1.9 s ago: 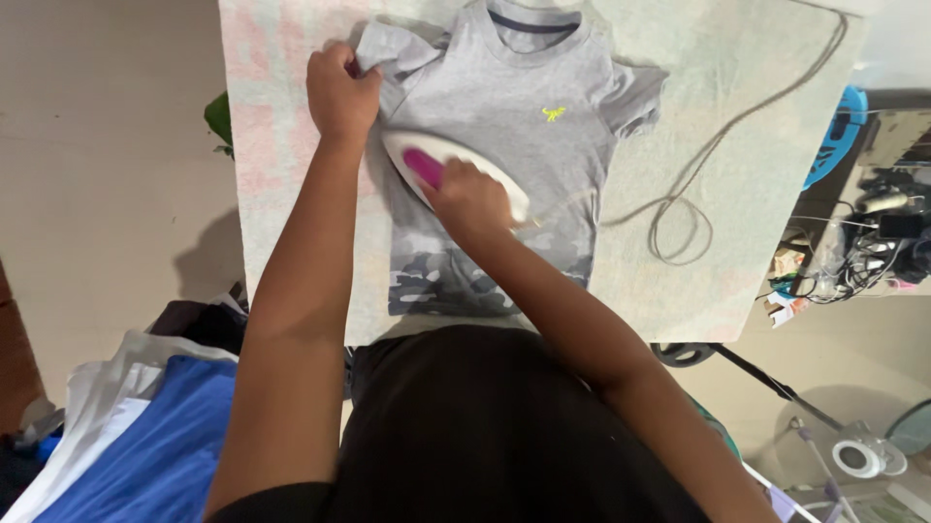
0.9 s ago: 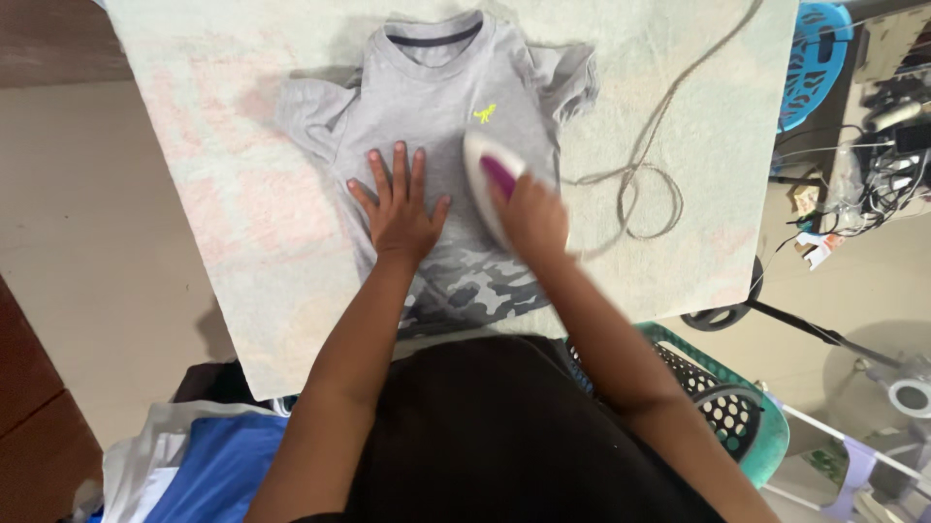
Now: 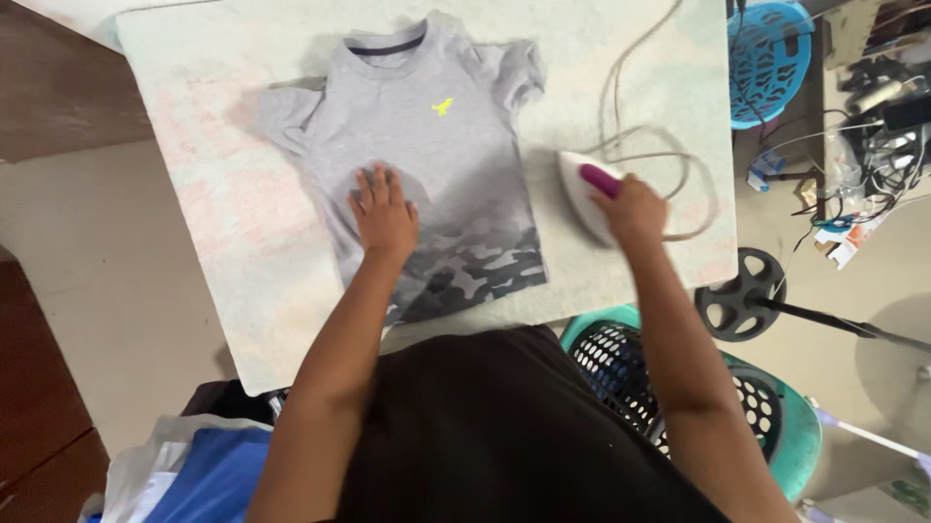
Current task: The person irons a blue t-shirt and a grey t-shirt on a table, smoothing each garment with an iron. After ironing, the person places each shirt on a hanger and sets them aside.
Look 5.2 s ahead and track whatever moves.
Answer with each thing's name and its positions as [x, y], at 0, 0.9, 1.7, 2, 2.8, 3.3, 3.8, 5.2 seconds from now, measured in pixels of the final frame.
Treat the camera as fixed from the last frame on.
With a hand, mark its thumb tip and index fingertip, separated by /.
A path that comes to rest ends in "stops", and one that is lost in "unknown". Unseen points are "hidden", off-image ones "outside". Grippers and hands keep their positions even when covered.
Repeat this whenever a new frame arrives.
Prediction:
grey t-shirt: [422, 174] [416, 164] [491, 177] [508, 66] [414, 157] [396, 141] [389, 98] [418, 141]
white and purple iron: [599, 196] [652, 178] [652, 178] [652, 178] [652, 178] [652, 178] [652, 178] [527, 199]
left hand: [416, 206]/[393, 170] [524, 241]/[514, 238] [411, 267]/[413, 237] [332, 156]/[316, 122] [323, 242]/[314, 240] [256, 103]/[247, 115] [345, 156]/[317, 123] [364, 292]/[358, 296]
right hand: [588, 194]/[619, 192] [619, 233]/[646, 216] [591, 79]/[573, 60] [680, 20]/outside [528, 163]/[528, 158] [494, 35]/[497, 49] [480, 98]/[491, 73] [513, 211]/[540, 202]

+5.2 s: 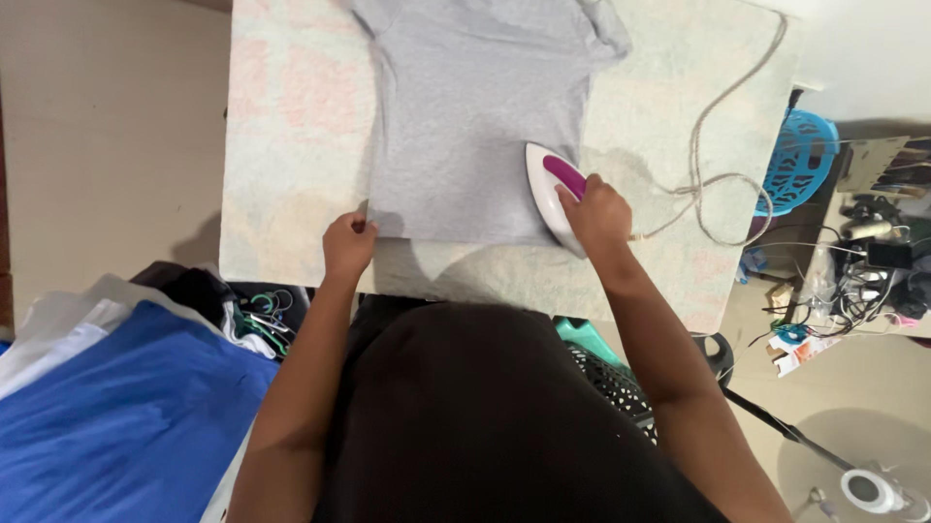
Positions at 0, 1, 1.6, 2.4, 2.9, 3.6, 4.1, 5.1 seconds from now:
grey t-shirt: [480, 102] [492, 95] [492, 95] [483, 81] [481, 84] [481, 101] stops
white and purple iron: [564, 196] [596, 216] [528, 145] [416, 55] [423, 109] [463, 176] [543, 186] [715, 179]
left hand: [376, 225]/[367, 227] [379, 232]/[394, 197] [387, 187]/[374, 182] outside outside [366, 163]/[351, 137] [421, 209]/[405, 164] [431, 220]/[400, 183]
right hand: [555, 196]/[583, 198] [587, 206]/[612, 219] [518, 132]/[548, 144] [390, 35]/[422, 44] [397, 91]/[427, 99] [463, 176]/[474, 175] [548, 176]/[570, 187] [730, 193]/[740, 204]

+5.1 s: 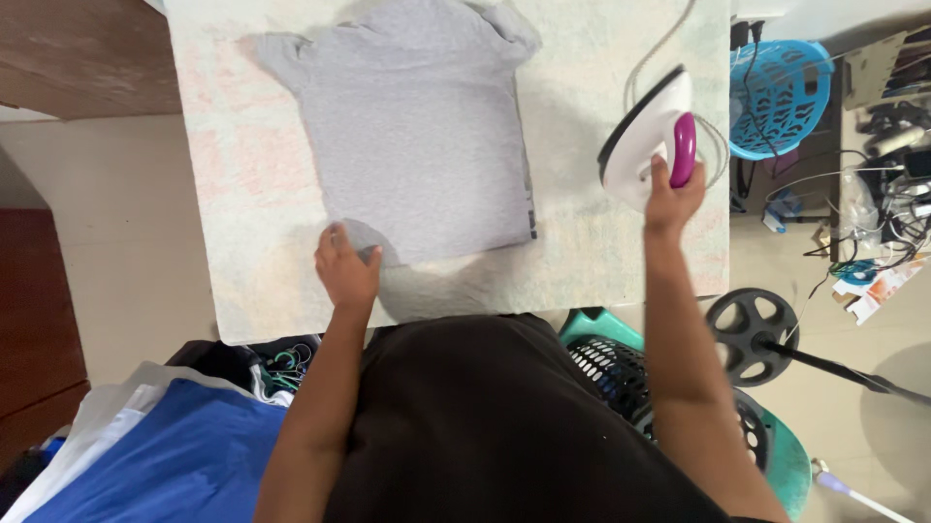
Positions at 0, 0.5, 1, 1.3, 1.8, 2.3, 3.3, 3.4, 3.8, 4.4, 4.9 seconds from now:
grey t-shirt: [416, 131] [425, 128] [422, 128] [419, 156] [410, 194] [397, 166] [407, 156] [408, 163] [407, 176] stops
white and purple iron: [652, 145] [632, 192] [627, 199] [627, 199] [627, 199] [627, 199] [627, 199] [627, 199] [627, 199] [627, 199] [562, 166]
left hand: [379, 252]/[341, 225] [361, 248]/[340, 239] [353, 229]/[332, 222] [329, 275]/[319, 255] [321, 249]/[295, 230] [260, 99]/[250, 87] [322, 65]/[319, 45] [323, 64]/[315, 42] [366, 102]/[350, 67] [361, 201]/[339, 167] [363, 227]/[340, 193]
right hand: [657, 156]/[673, 163] [629, 208]/[653, 198] [521, 212]/[537, 212] [526, 254]/[541, 253] [508, 218]/[531, 209] [507, 83]/[508, 63] [496, 28]/[504, 34] [504, 39]/[517, 47] [421, 92]/[436, 60] [544, 223]/[552, 232] [550, 171]/[565, 185]

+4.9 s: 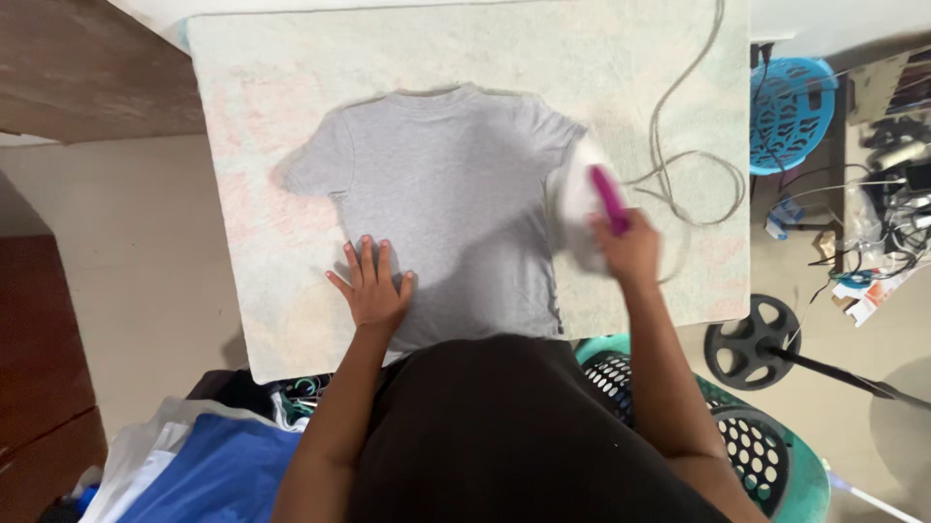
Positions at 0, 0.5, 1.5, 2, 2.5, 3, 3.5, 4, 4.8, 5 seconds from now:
grey t-shirt: [448, 215] [448, 215] [448, 215] [448, 215] [426, 223] [411, 217] [406, 206] [408, 205] [423, 190] [423, 190]
white and purple iron: [596, 203] [487, 156] [465, 185] [413, 166] [364, 133] [359, 125] [360, 125] [361, 123] [334, 147] [413, 172]
left hand: [407, 277]/[383, 245] [410, 263]/[392, 230] [370, 132]/[356, 103] [300, 149]/[269, 132] [290, 154]/[288, 161] [302, 159]/[303, 164] [294, 163]/[248, 115] [292, 180]/[245, 131] [303, 168]/[275, 139] [354, 167]/[325, 140]
right hand: [597, 220]/[610, 231] [477, 139]/[503, 147] [438, 163]/[468, 165] [383, 151]/[413, 150] [330, 112]/[363, 110] [327, 107]/[360, 107] [326, 105]/[359, 105] [326, 104]/[359, 107] [296, 140]/[324, 137] [380, 159]/[409, 157]

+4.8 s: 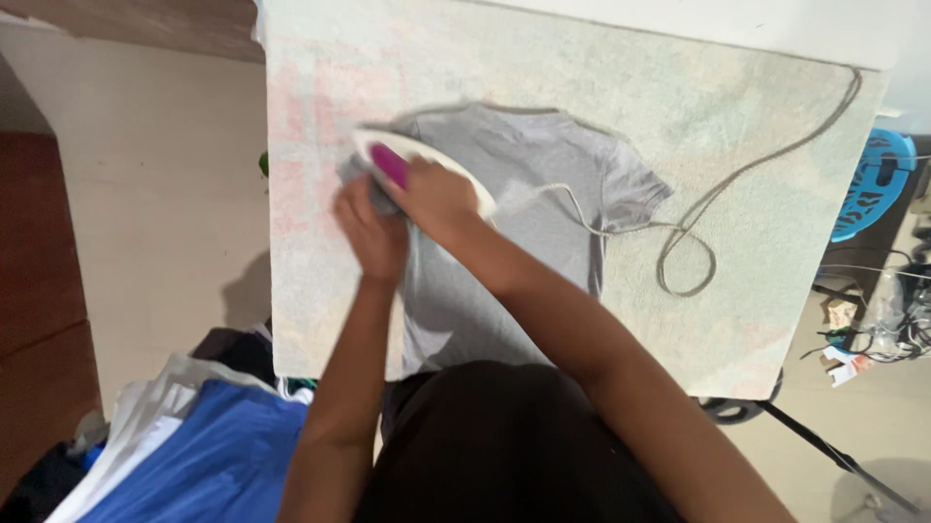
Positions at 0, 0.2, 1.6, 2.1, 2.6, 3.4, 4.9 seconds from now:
grey t-shirt: [509, 232] [509, 232] [509, 232] [546, 254] [528, 239] [519, 259] [519, 259]
white and purple iron: [419, 174] [499, 219] [598, 298] [709, 351] [730, 305] [718, 242] [668, 201]
left hand: [385, 203]/[364, 169] [439, 208]/[414, 172] [455, 205]/[436, 167] [604, 159]/[601, 137] [645, 229]/[644, 214] [612, 213]/[611, 145] [569, 187]/[557, 138]
right hand: [390, 183]/[419, 179] [478, 224]/[507, 223] [584, 292]/[603, 302] [696, 352]/[710, 358] [717, 304]/[728, 315] [688, 243]/[702, 258] [635, 197]/[660, 201]

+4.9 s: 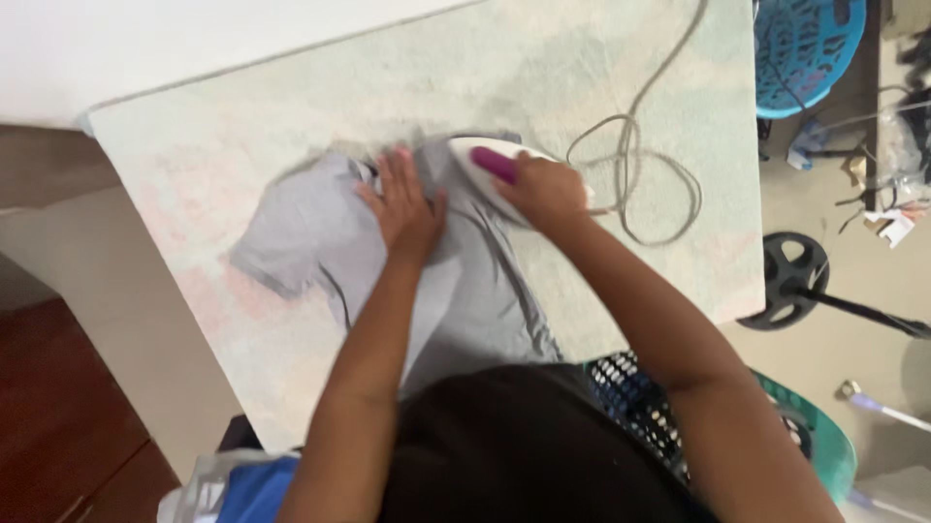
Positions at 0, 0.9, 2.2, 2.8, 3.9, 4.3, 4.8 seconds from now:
grey t-shirt: [433, 269] [468, 354] outside outside outside outside outside
white and purple iron: [512, 177] [679, 227] outside stops
left hand: [437, 189]/[400, 149] [434, 384]/[412, 378] outside outside outside outside outside
right hand: [492, 179]/[524, 170] [668, 227]/[686, 218] outside outside outside/[365, 513] outside outside

